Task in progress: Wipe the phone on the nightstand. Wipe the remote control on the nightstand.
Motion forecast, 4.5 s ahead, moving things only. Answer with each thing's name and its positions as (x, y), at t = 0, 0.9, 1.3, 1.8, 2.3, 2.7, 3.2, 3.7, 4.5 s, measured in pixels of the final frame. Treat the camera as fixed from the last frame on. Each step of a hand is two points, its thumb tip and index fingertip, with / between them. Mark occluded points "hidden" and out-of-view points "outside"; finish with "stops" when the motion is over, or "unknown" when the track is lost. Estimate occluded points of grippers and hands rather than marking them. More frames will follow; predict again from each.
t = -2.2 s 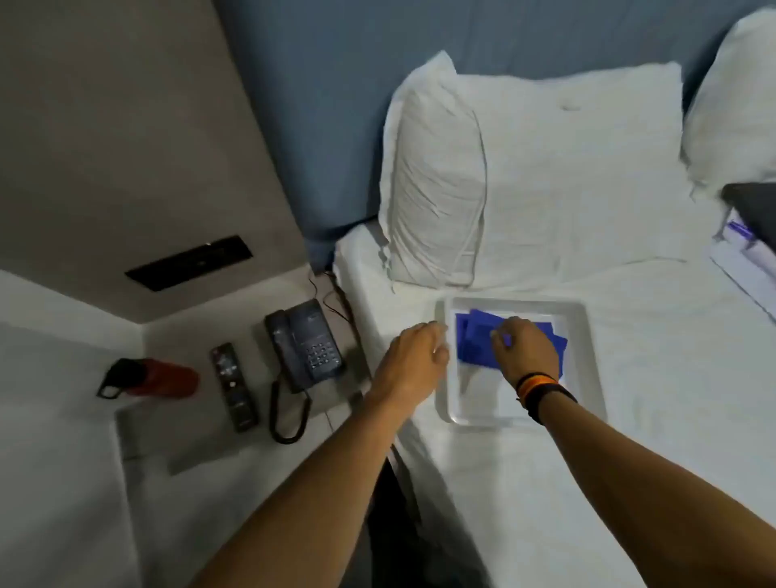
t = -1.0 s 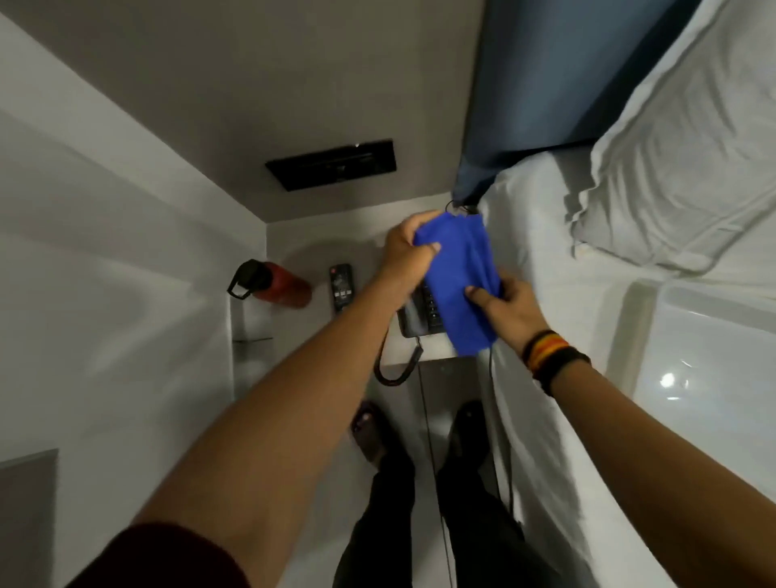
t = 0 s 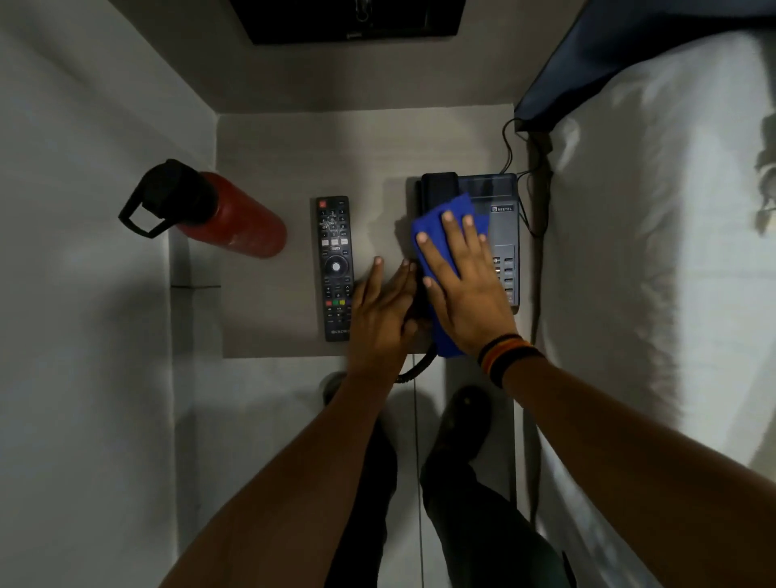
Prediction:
blue cloth: (451, 267) (494, 211) (500, 258) (499, 305) (497, 360) (343, 232) (335, 260) (334, 222) (347, 252)
left hand: (423, 304)/(411, 272) (445, 313)/(419, 255) (441, 317)/(421, 254) (444, 318)/(421, 253) (410, 306)/(401, 244) (362, 356)/(309, 281) (368, 338)/(319, 273) (364, 334)/(321, 271) (362, 339)/(328, 288)
right hand: (429, 274)/(430, 229) (477, 223)/(477, 178) (498, 285)/(487, 233) (518, 374)/(481, 310) (521, 367)/(520, 306) (362, 241)/(338, 177) (334, 263)/(327, 244) (346, 264)/(319, 218) (351, 294)/(336, 256)

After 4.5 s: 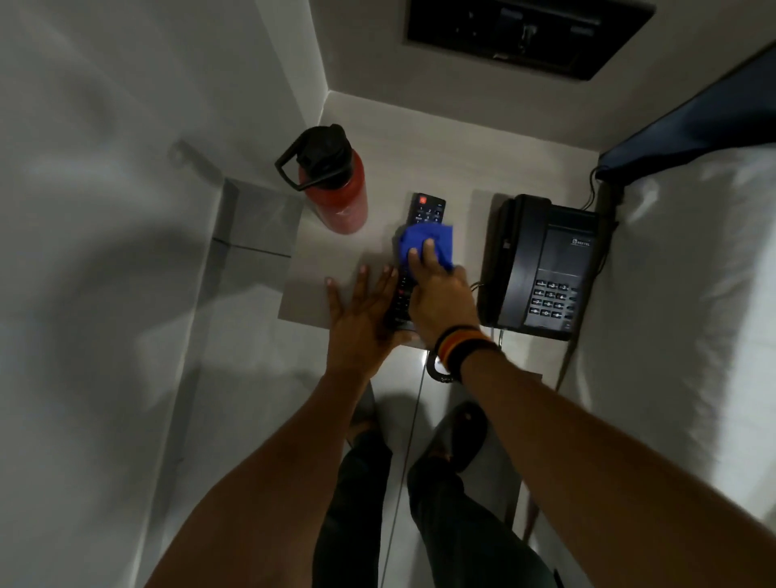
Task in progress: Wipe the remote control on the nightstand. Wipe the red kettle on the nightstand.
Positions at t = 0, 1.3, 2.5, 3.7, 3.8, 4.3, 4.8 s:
blue cloth: (427, 249) (430, 251) (464, 324) (362, 290) (408, 324) (363, 274) (492, 298)
red bottle with black lid: (333, 182) (333, 182) (333, 182) (313, 140) (316, 141) (295, 132) (327, 185)
left hand: (418, 332)/(393, 277) (419, 317)/(395, 271) (369, 287)/(317, 252) outside outside/(276, 0) outside (365, 166)/(333, 148)
right hand: (421, 288)/(414, 249) (431, 302)/(412, 254) (469, 290)/(478, 275) (408, 347)/(355, 300) (436, 336)/(404, 283) (401, 327)/(342, 281) (528, 294)/(523, 268)

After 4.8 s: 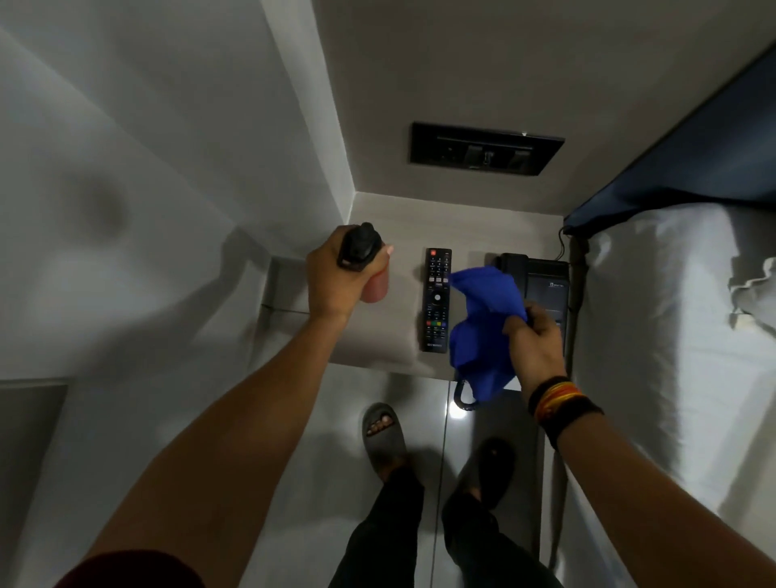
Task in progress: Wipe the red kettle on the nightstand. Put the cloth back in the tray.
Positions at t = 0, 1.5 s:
blue cloth: (485, 330) outside
red bottle with black lid: (367, 263) (540, 362)
left hand: (390, 249)/(368, 238) outside
right hand: (510, 324)/(504, 306) outside

